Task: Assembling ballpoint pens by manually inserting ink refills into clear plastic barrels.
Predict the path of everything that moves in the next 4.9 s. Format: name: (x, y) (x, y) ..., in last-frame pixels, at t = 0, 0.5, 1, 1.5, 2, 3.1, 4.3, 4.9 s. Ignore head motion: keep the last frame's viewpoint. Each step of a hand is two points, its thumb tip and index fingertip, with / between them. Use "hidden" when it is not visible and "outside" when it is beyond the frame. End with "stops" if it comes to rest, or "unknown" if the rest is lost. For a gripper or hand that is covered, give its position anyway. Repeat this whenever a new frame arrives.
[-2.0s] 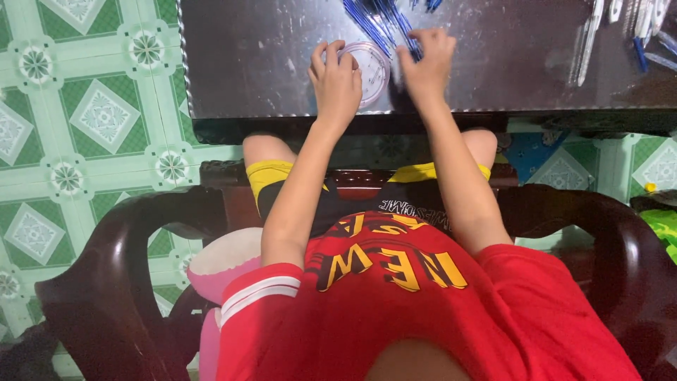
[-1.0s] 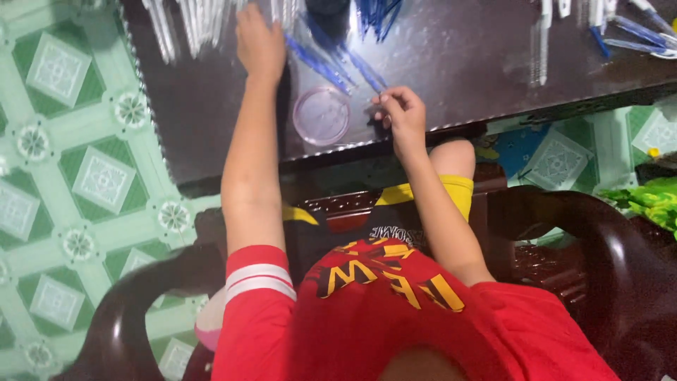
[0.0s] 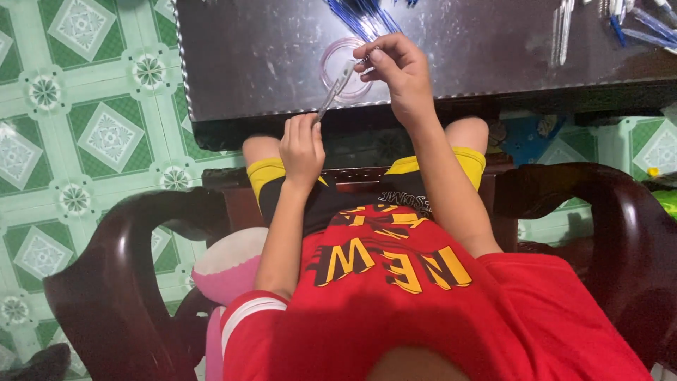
clear pen barrel with white grip: (334, 92) (342, 117) (353, 128) (368, 174) (372, 174) (376, 136) (380, 144) (384, 147)
blue ink refill: hidden hidden hidden hidden hidden (417, 88) (426, 97) (416, 117)
left hand: (314, 123)/(315, 116) (318, 145)/(320, 137) (334, 154)/(336, 147) (372, 165)/(377, 154) (382, 140)/(386, 137) (379, 130)/(381, 125) (383, 138)/(387, 130) (388, 143)/(390, 138)
right hand: (370, 52)/(366, 51) (368, 80)/(366, 82) (375, 93)/(373, 88) (373, 141)/(371, 138) (387, 135)/(381, 132) (394, 106)/(391, 103) (400, 116)/(400, 112) (405, 119)/(408, 110)

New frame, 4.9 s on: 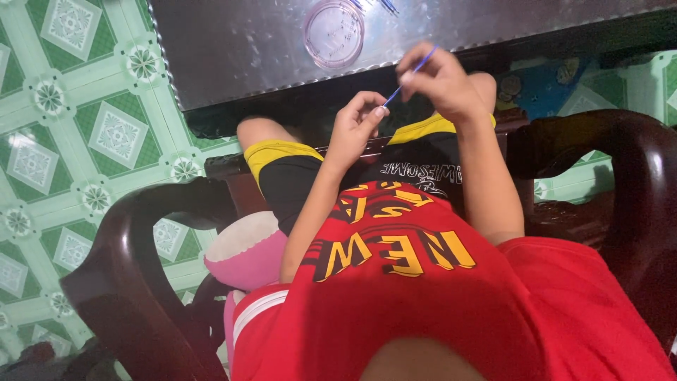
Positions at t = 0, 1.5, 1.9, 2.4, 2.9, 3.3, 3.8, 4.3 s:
clear pen barrel with white grip: (379, 114) (346, 100) (346, 106) (343, 116) (344, 120) (332, 122) (355, 109) (353, 113)
blue ink refill: (409, 76) (359, 63) (365, 70) (362, 82) (362, 85) (354, 91) hidden hidden
blue pen cap: hidden hidden (395, 46) (392, 47) (391, 44) (384, 54) (374, 81) (376, 52)
left hand: (382, 109)/(384, 104) (350, 93)/(352, 90) (350, 99)/(352, 96) (347, 109)/(349, 104) (347, 111)/(352, 108) (335, 116)/(340, 115) (361, 91)/(375, 85) (364, 77)/(362, 66)

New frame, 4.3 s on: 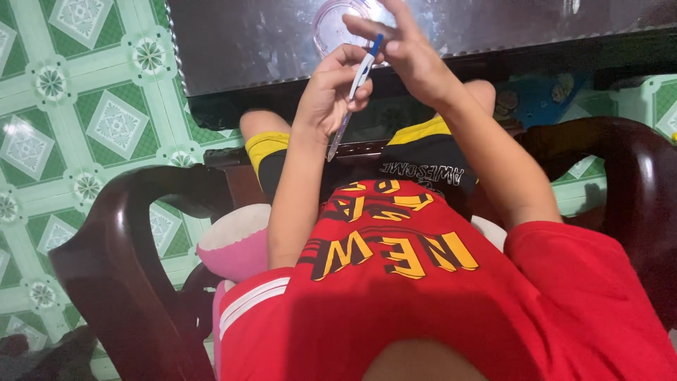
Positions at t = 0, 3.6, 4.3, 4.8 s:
clear pen barrel with white grip: (351, 104) outside outside hidden
blue pen cap: (377, 44) hidden outside hidden
left hand: (364, 69)/(363, 58) (276, 3)/outside (285, 20)/(284, 5) (295, 19)/(286, 18)
right hand: (381, 50)/outside outside outside unknown

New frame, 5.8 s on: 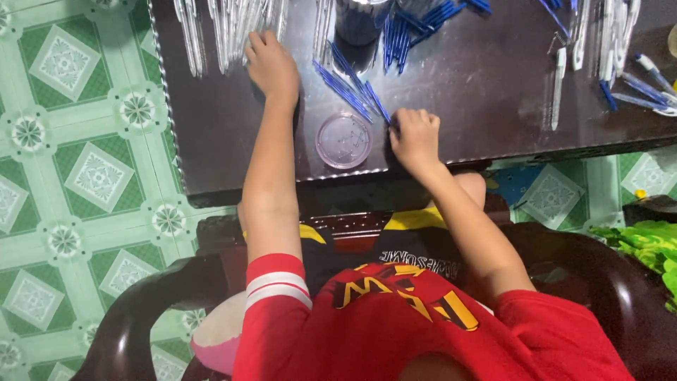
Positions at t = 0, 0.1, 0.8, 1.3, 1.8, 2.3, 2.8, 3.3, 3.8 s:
clear pen barrel with white grip: hidden hidden (286, 103) (290, 154) (321, 177) (332, 187) (352, 196) (357, 215) (363, 219)
blue ink refill: (379, 104) (379, 104) (356, 126) (341, 144) (359, 142) (360, 159) (371, 184) (424, 174) (424, 182)
left hand: (275, 47)/(270, 37) (273, 58)/(268, 48) (283, 114)/(277, 104) (287, 171)/(292, 166) (311, 196)/(318, 188) (322, 207)/(327, 195) (355, 197)/(361, 180) (366, 211)/(372, 194) (372, 218)/(376, 199)
right hand: (393, 127)/(396, 119) (393, 126)/(397, 118) (379, 125)/(378, 123) (348, 132)/(350, 129) (331, 151)/(335, 150) (343, 168)/(342, 166) (353, 192)/(357, 188) (387, 175)/(386, 185) (383, 186)/(394, 194)

